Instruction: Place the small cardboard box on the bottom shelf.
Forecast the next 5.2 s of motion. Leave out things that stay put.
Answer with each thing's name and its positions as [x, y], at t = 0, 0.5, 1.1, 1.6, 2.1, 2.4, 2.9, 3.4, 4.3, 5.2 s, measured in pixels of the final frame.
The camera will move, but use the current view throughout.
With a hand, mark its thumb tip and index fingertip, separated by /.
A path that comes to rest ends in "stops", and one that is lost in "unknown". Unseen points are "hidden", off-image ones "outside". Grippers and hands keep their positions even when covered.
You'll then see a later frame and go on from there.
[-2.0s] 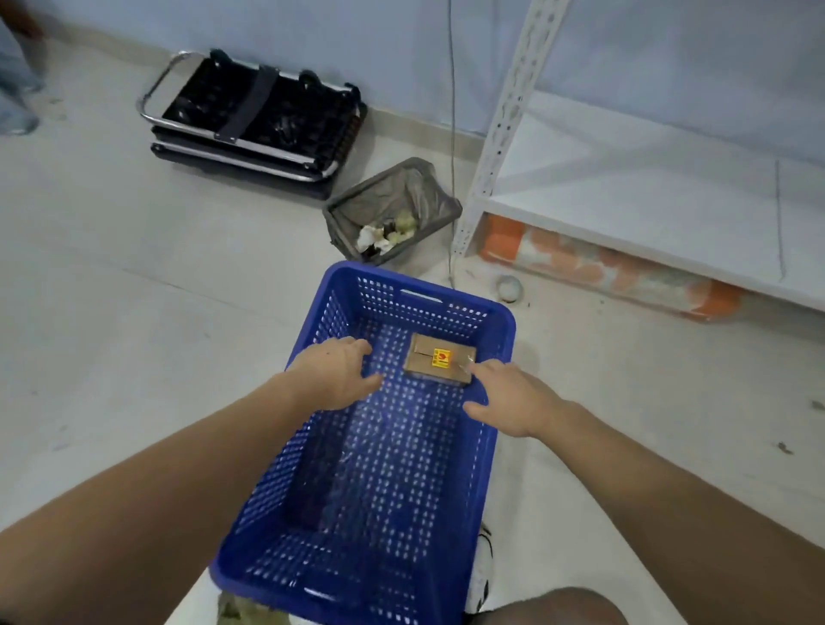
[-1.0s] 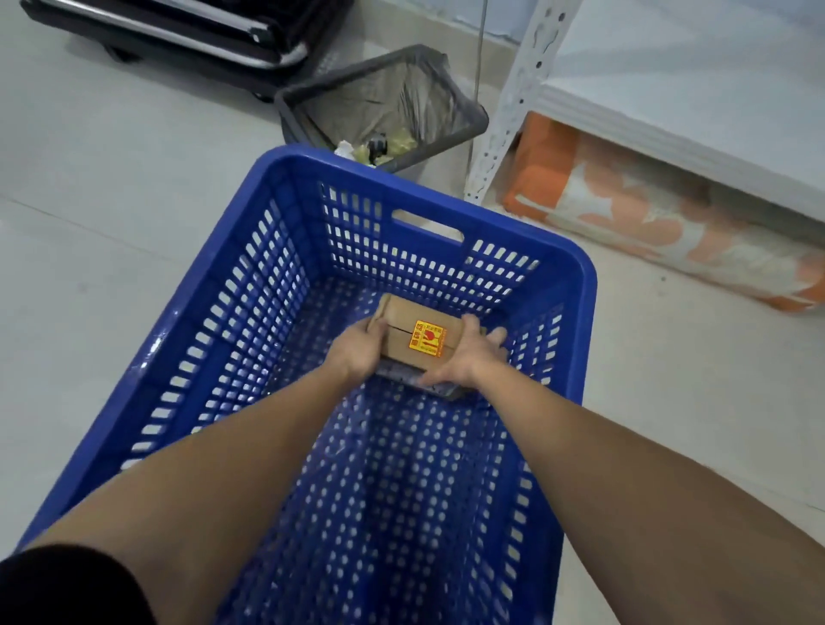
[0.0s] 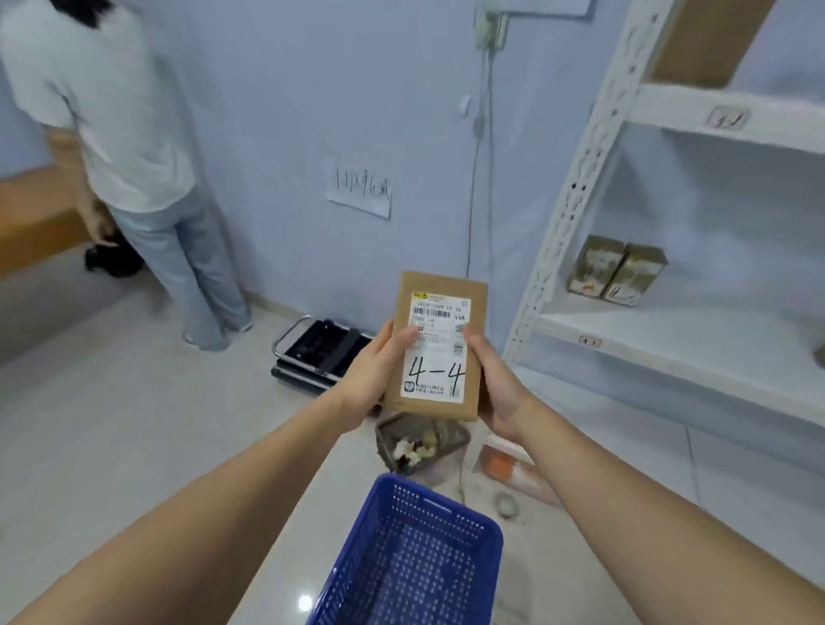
small cardboard box marked 4-4 with a yellow sticker: [437, 345] [675, 254] hidden hidden hidden hidden hidden outside outside outside
left hand: [416, 334]/[422, 332] [646, 191]/[655, 171] unknown
right hand: [458, 334]/[428, 352] [759, 213]/[659, 228] unknown

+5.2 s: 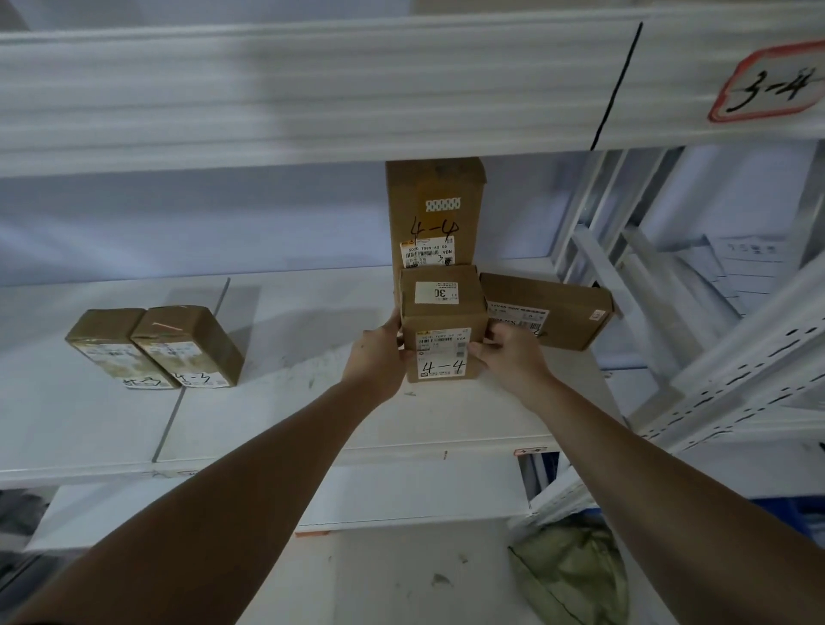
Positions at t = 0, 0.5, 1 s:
left hand: [401, 341]/[410, 305] [399, 333]/[409, 293] [376, 353]/[365, 326]

